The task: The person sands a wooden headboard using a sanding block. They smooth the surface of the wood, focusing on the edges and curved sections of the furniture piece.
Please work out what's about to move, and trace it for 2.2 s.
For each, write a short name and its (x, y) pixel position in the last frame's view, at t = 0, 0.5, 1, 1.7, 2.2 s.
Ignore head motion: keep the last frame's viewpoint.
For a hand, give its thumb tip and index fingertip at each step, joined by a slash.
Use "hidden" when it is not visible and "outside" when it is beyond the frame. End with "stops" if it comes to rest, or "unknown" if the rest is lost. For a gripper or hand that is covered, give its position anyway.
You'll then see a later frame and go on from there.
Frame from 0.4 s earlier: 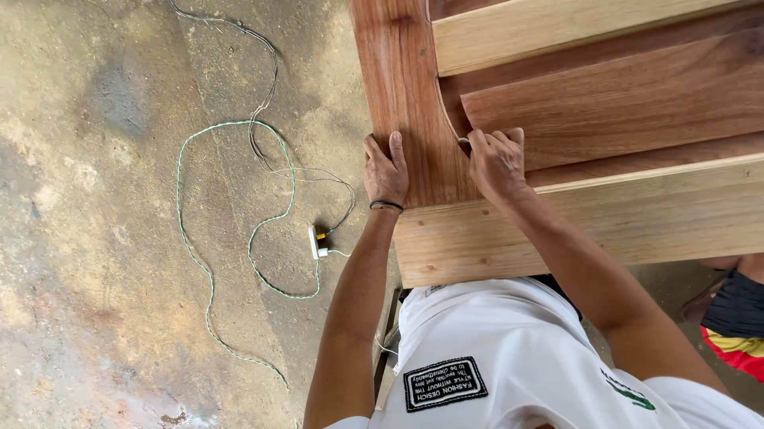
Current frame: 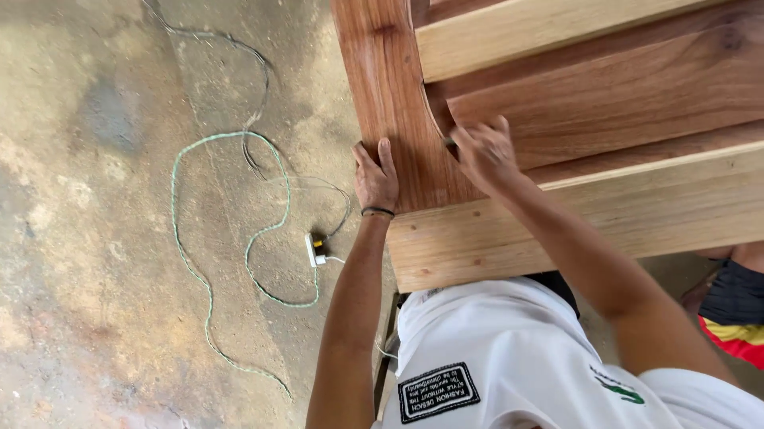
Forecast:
small dark sanding block: (452, 148) (446, 135) (536, 183) (505, 187) (722, 143)
left hand: (385, 142)/(368, 145) (384, 140)/(365, 142) (425, 175)/(388, 172) (456, 186)/(419, 183) (453, 182)/(422, 181)
right hand: (466, 139)/(459, 142) (462, 131)/(460, 138) (537, 175)/(544, 182) (525, 174)/(511, 180) (731, 124)/(711, 134)

